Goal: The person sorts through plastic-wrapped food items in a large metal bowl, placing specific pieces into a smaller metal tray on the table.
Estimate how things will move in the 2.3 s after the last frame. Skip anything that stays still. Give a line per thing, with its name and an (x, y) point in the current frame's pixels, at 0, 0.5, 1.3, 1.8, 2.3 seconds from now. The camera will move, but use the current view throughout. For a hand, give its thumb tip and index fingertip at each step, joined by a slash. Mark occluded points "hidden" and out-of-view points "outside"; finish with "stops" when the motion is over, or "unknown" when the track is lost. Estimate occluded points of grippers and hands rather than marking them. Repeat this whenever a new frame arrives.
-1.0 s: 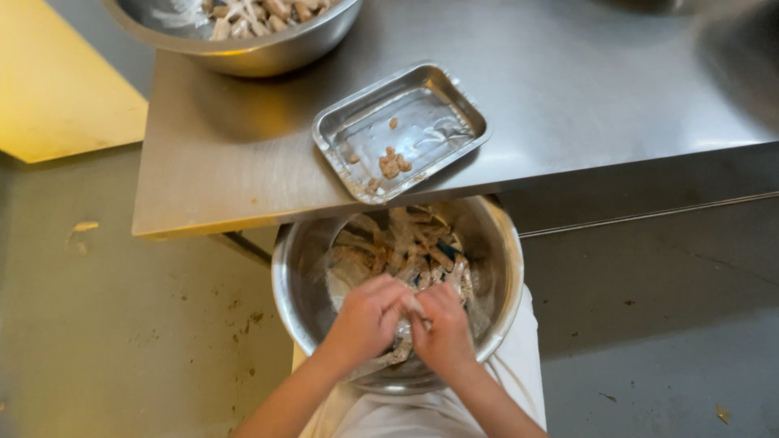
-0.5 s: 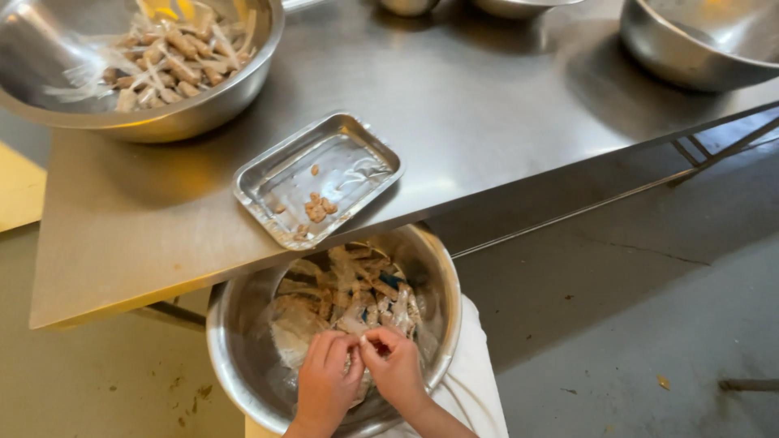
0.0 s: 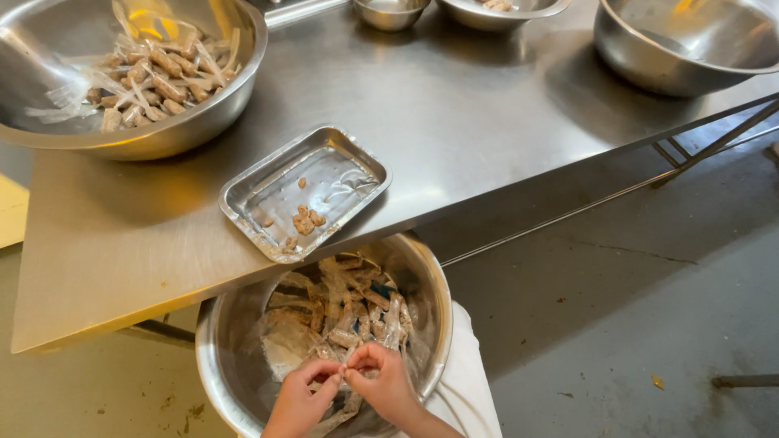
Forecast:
plastic-wrapped food piece: (342, 372) (349, 390) (347, 390) (223, 194) hidden
left hand: (337, 376)/(344, 374) (334, 361)/(338, 358) (329, 378)/(341, 378) (270, 232)/(238, 191) (362, 337)/(363, 326)
right hand: (343, 373)/(347, 371) (346, 374)/(343, 387) (362, 393)/(360, 406) (374, 298)/(366, 290) (361, 299)/(365, 290)

